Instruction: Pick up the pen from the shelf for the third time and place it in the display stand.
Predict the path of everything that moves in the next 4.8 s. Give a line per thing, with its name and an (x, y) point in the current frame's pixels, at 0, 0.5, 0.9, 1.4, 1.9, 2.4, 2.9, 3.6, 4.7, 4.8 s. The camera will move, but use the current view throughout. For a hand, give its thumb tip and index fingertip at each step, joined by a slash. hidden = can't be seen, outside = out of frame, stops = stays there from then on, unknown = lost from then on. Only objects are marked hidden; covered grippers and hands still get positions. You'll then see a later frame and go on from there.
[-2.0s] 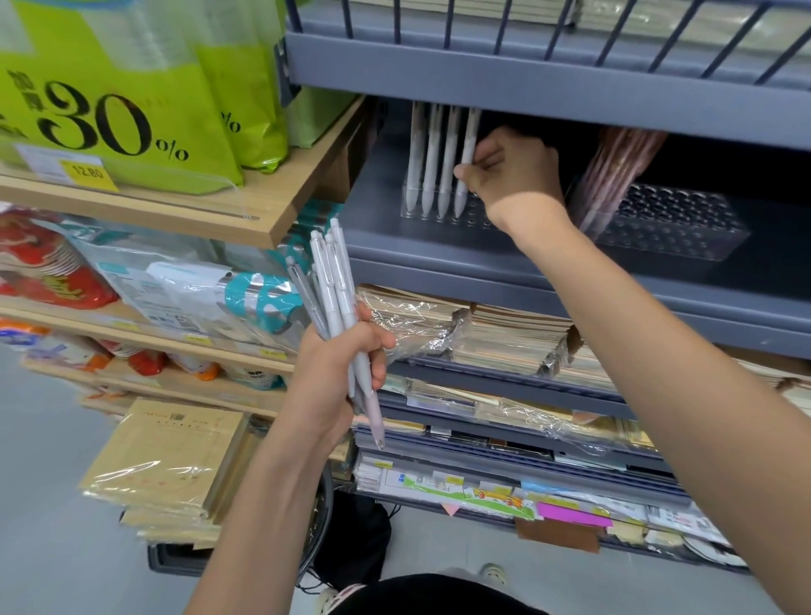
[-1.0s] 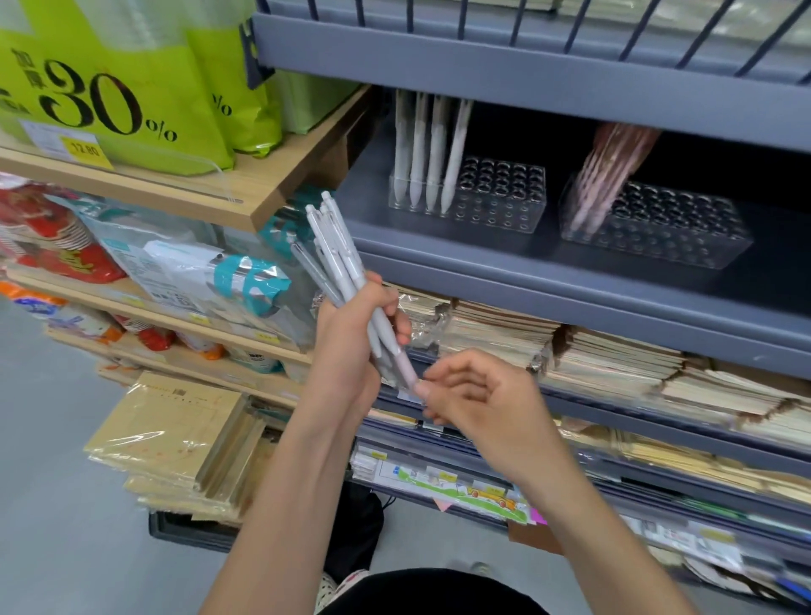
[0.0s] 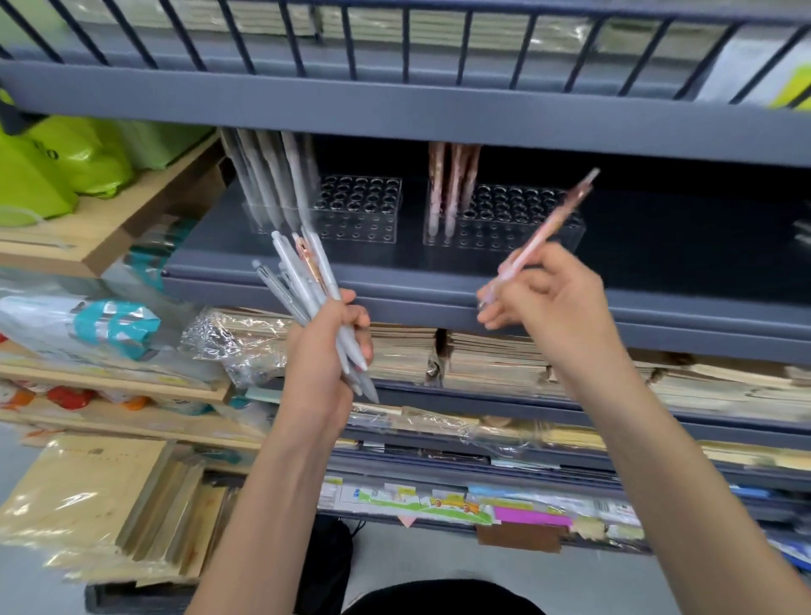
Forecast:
bunch of grey and white pens: (319, 308) (339, 312) (339, 316) (333, 318) (342, 321) (318, 323) (228, 331) (180, 342) (283, 322) (295, 319)
pink patterned pen: (540, 237) (519, 166) (483, 164) (473, 175) (461, 179) (461, 179) hidden hidden hidden hidden
white pen: hidden (354, 299) (359, 304) (352, 306) (382, 296) (404, 283) (360, 176) (326, 166) stops
pink patterned pen: (319, 281) (343, 286) (347, 289) (340, 293) (357, 293) (338, 293) (248, 298) (220, 308) (388, 258) (453, 213)
white pen: hidden hidden hidden hidden hidden hidden (247, 324) (204, 337) (309, 318) (320, 316)
left hand: (359, 315)/(353, 296) (379, 317)/(374, 303) (381, 325)/(377, 307) (371, 330)/(373, 310) (378, 332)/(385, 334) (359, 333)/(372, 330) (265, 319)/(270, 320) (224, 332)/(224, 335) (322, 311)/(334, 308) (332, 309)/(340, 302)
right hand: (494, 290)/(498, 274) (505, 175)/(498, 182) (475, 190)/(480, 188) (474, 180)/(468, 174) (466, 193)/(460, 209) (414, 258)/(406, 251) (364, 191)/(367, 180) (340, 153)/(346, 135) (425, 230)/(410, 225) (495, 201)/(483, 183)

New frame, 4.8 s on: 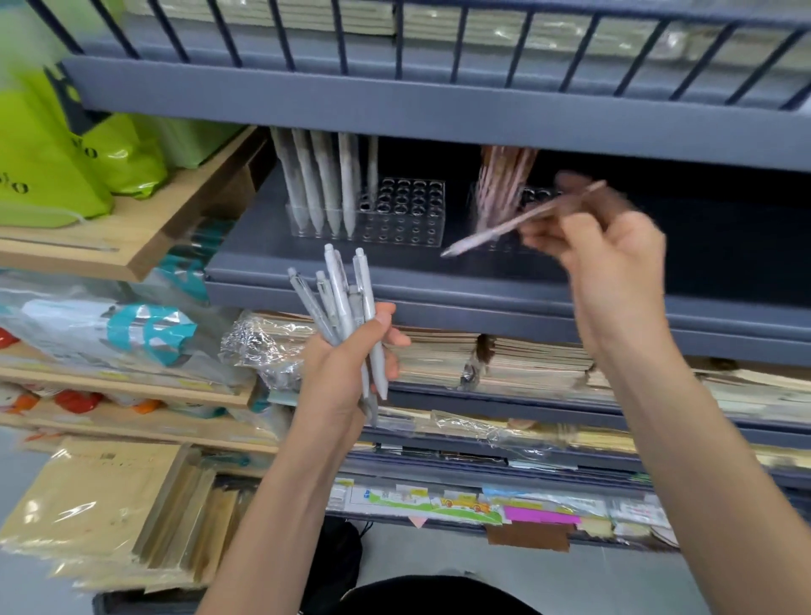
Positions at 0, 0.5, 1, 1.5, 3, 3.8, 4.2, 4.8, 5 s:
bunch of grey and white pens: (347, 326) (378, 331) (373, 334) (341, 334) (266, 331) (255, 339) (263, 346) stops
pink patterned pen: (522, 219) (552, 183) (527, 186) (520, 190) hidden hidden hidden hidden hidden
white pen: (373, 322) (419, 324) (416, 328) (396, 330) (356, 264) (397, 156) (368, 163) stops
grey pen: hidden (394, 352) (388, 355) (364, 363) (292, 351) (278, 361) (284, 367) (283, 362) (289, 362)
white pen: hidden (376, 314) (372, 317) (348, 317) (273, 319) (260, 325) (267, 334) stops
left hand: (387, 316)/(391, 308) (416, 313)/(426, 318) (410, 321)/(428, 324) (400, 338)/(397, 333) (307, 303)/(313, 305) (295, 312)/(290, 319) (283, 313)/(279, 323) (282, 321)/(285, 322) (282, 319)/(300, 319)
right hand: (564, 207)/(553, 189) (589, 170)/(564, 173) (543, 157)/(535, 166) (394, 276)/(404, 283) (372, 232)/(399, 196) (429, 139)/(424, 149) (377, 124)/(394, 121) (376, 143)/(384, 148) (373, 147)/(383, 149)

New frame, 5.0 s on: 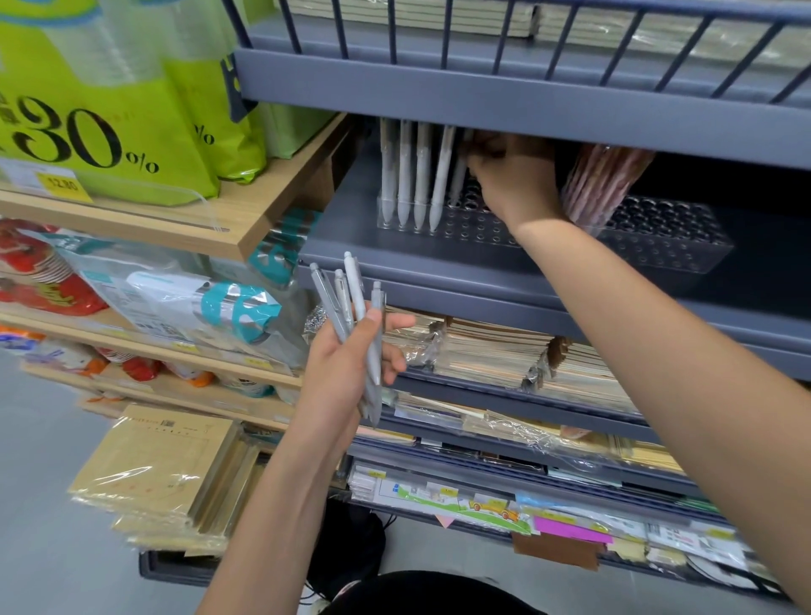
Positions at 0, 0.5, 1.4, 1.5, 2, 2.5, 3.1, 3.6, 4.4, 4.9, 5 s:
bunch of grey and white pens: (354, 332) (366, 331) (420, 322) (412, 320) (365, 325) (366, 331) (388, 333) (421, 334) (380, 340) (365, 339) (364, 339)
grey pen: (376, 347) (389, 344) (478, 267) (474, 261) (489, 164) (460, 172) (464, 168) (464, 168) hidden hidden hidden
white pen: (362, 320) (371, 317) (429, 309) (423, 308) (376, 314) (381, 311) (408, 310) (472, 272) (472, 170) (459, 175) (460, 174)
grey pen: hidden hidden hidden hidden hidden (365, 333) (390, 333) (432, 336) (389, 344) (371, 341) (369, 340)
grey pen: hidden hidden hidden hidden hidden (351, 333) (374, 329) (416, 328) (369, 332) (356, 333) (355, 333)
left hand: (375, 306)/(386, 308) (388, 303)/(397, 308) (442, 315)/(459, 317) (436, 310)/(454, 310) (383, 311)/(398, 304) (382, 311)/(390, 315) (409, 308)/(415, 316) (447, 310)/(455, 312) (391, 315)/(411, 321) (368, 314)/(397, 320) (365, 320)/(395, 321)
right hand: (469, 145)/(475, 147) (469, 142)/(474, 151) (491, 223)/(492, 227) (470, 256)/(466, 249) (518, 148)/(509, 155) (462, 143)/(473, 137) (462, 206)/(458, 209) (488, 235)/(477, 250) (489, 139)/(486, 145) (461, 131)/(473, 147) (464, 134)/(476, 150)

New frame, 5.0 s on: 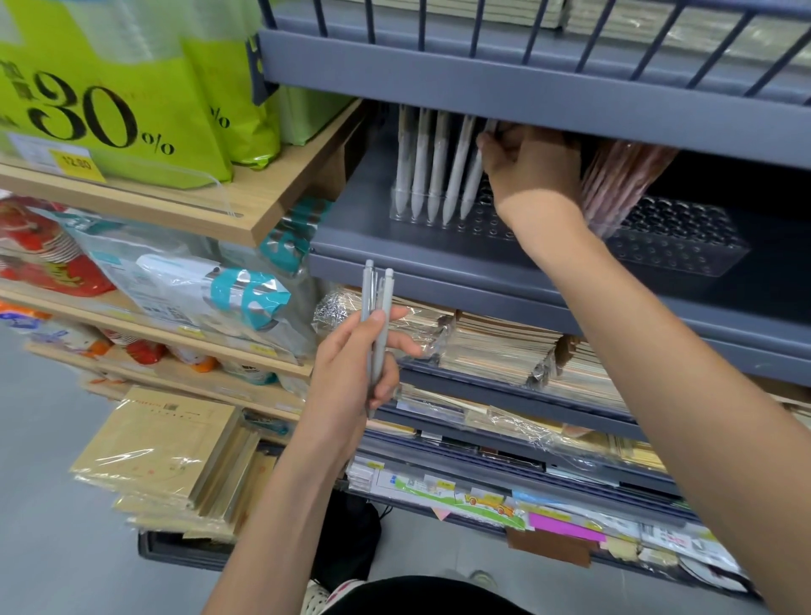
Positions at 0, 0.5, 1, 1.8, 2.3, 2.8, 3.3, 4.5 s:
bunch of grey and white pens: (375, 330) (371, 334) (399, 324) hidden hidden hidden hidden hidden
grey pen: (381, 331) (383, 328) (416, 321) (574, 192) (507, 152) (495, 155) (500, 157) hidden
grey pen: (366, 323) (361, 325) (389, 319) (436, 301) (405, 299) (403, 290) (465, 251) (494, 164)
left hand: (377, 310)/(407, 313) (381, 307)/(385, 322) (405, 320)/(420, 311) (445, 293)/(471, 284) (416, 296)/(426, 304) (395, 315)/(416, 294) (433, 286)/(447, 260) (438, 213)/(416, 168)
right hand: (483, 126)/(493, 144) (476, 144)/(489, 152) (492, 191)/(489, 197) (571, 184)/(574, 185) (521, 151)/(516, 151) (511, 151)/(510, 136) (476, 236)/(472, 239) (508, 149)/(512, 147)

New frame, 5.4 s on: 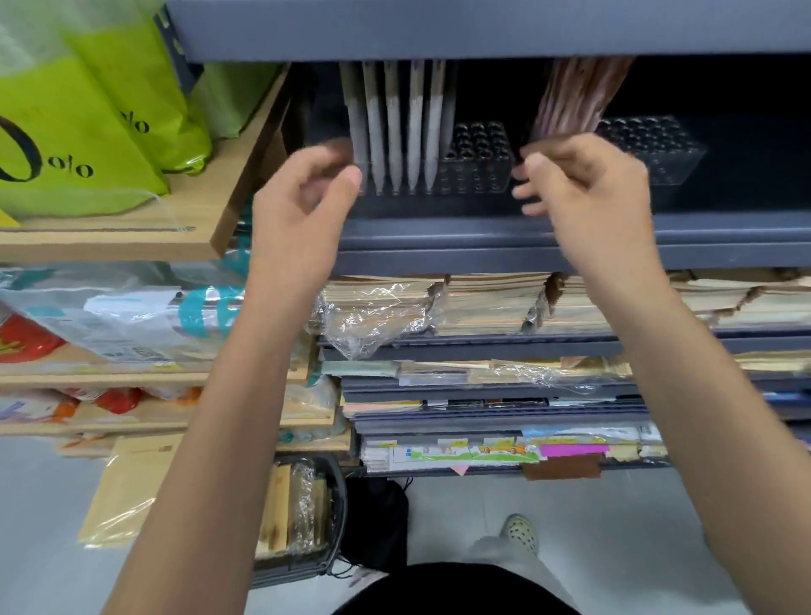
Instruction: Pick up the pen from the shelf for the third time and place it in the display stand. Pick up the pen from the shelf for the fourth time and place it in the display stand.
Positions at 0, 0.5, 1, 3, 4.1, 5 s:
left hand: (352, 167)/(357, 155) (424, 499)/(429, 505) (583, 509)/(597, 514) outside outside outside
right hand: (536, 161)/(520, 156) (631, 560)/(625, 561) outside/(808, 577) outside outside outside

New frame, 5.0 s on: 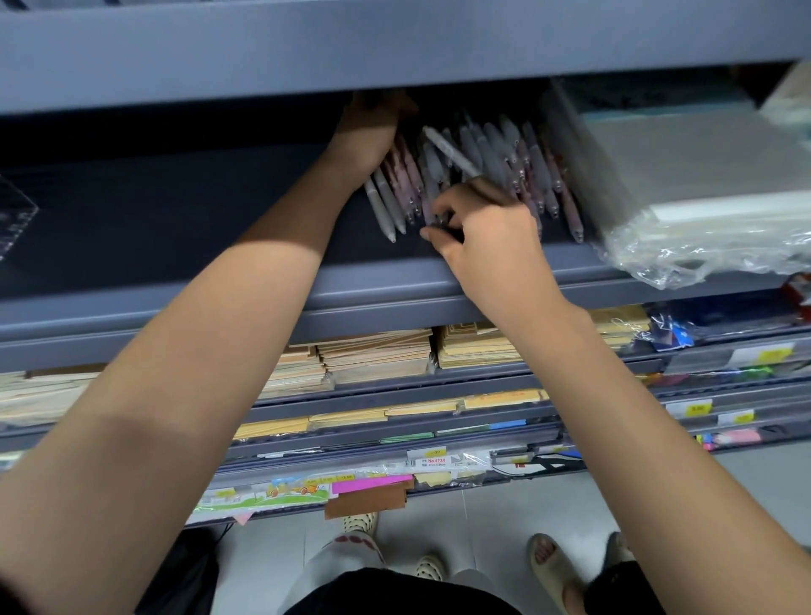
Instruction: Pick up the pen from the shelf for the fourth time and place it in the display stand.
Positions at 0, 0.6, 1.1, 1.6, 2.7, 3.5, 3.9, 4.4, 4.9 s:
bunch of pink and grey pens: (399, 180) (400, 181) (399, 181) (399, 177) (399, 176) (420, 177) (451, 175) (397, 159) (350, 187)
white pen: (466, 166) (465, 169) (460, 172) (461, 171) (457, 168) (503, 151) (505, 162) (499, 156) (506, 141)
left hand: (398, 101)/(414, 117) (422, 111)/(424, 131) (426, 100)/(429, 110) (436, 93)/(431, 88) (417, 102)/(421, 103) (462, 182)/(424, 197) (438, 199)/(429, 230) (381, 174)/(394, 143) (370, 199)/(357, 226)
right hand: (428, 226)/(441, 215) (442, 222)/(445, 207) (442, 222)/(443, 209) (434, 216)/(444, 216) (442, 212)/(449, 198) (529, 219)/(519, 211) (530, 223)/(530, 235) (531, 218)/(527, 194) (533, 188)/(523, 175)

